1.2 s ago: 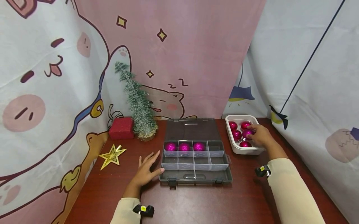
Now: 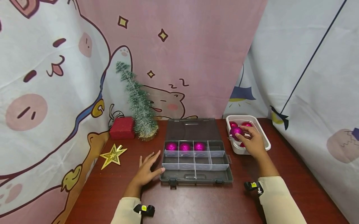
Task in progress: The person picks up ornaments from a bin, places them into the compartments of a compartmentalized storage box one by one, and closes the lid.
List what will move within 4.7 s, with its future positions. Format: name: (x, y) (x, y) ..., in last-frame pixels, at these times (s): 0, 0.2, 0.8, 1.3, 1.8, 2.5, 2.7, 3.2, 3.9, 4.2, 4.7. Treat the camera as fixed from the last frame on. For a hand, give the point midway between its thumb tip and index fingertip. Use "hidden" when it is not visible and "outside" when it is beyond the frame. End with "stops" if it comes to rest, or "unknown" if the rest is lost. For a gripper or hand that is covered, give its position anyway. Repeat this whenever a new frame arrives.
magenta glitter ball ornament: (236, 133) (232, 134) (226, 137) (219, 141) (217, 143) (216, 145) stops
right hand: (242, 131) (238, 133) (232, 137) (225, 140) (223, 142) (222, 144) (222, 145) (222, 145) (222, 145) (227, 141) (240, 132)

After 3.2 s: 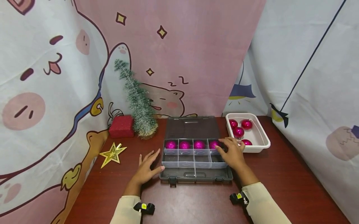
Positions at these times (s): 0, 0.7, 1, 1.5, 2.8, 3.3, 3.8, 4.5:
shiny pink ball ornament: (238, 133) (238, 133) (238, 133) (238, 133) (238, 133) (238, 132) (238, 131) (241, 123)
right hand: (222, 144) (222, 143) (227, 140) (240, 131) (244, 130) (244, 131) (244, 130) (245, 122)

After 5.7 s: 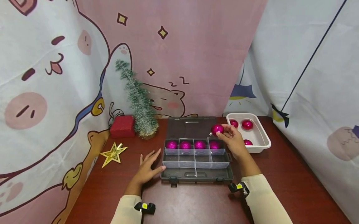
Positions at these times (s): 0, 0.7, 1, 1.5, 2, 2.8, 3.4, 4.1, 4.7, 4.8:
shiny pink ball ornament: (218, 130) (199, 136) (192, 137) (177, 146) (172, 152) (172, 154) stops
right hand: (223, 130) (204, 135) (196, 137) (181, 146) (176, 153) (175, 154) (175, 155) (177, 153) (202, 142) (207, 140)

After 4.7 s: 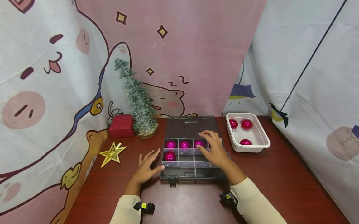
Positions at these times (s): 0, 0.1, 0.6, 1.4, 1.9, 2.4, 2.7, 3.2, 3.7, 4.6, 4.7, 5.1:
shiny pink ball ornament: (246, 143) (246, 143) (246, 143) (246, 143) (240, 136) (237, 135) (237, 136) (237, 135) (237, 135) (243, 126) (244, 126) (237, 127)
right hand: (201, 141) (206, 140) (223, 134) (245, 130) (246, 129) (245, 130) (244, 133) (242, 134) (241, 135) (249, 126) (249, 126) (244, 128)

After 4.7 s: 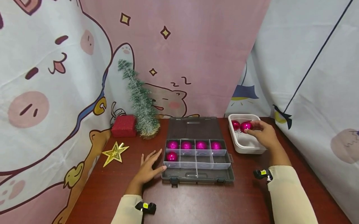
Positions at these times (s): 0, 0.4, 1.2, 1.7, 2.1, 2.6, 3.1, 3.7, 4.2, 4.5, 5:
shiny pink ball ornament: (246, 127) (239, 128) (218, 134) (205, 138) (197, 142) (191, 148) (188, 151) (187, 154) stops
right hand: (251, 127) (246, 129) (225, 133) (210, 137) (201, 142) (195, 148) (193, 152) (192, 154) stops

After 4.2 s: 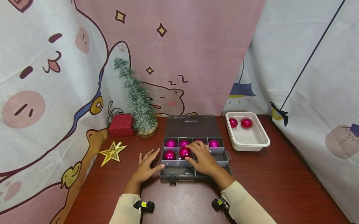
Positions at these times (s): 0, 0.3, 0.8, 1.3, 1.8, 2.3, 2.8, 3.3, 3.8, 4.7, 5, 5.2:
right hand: (189, 153) (189, 153) (189, 154) (189, 153) (196, 145) (213, 137) (230, 128) (239, 122) (242, 120) (240, 122) stops

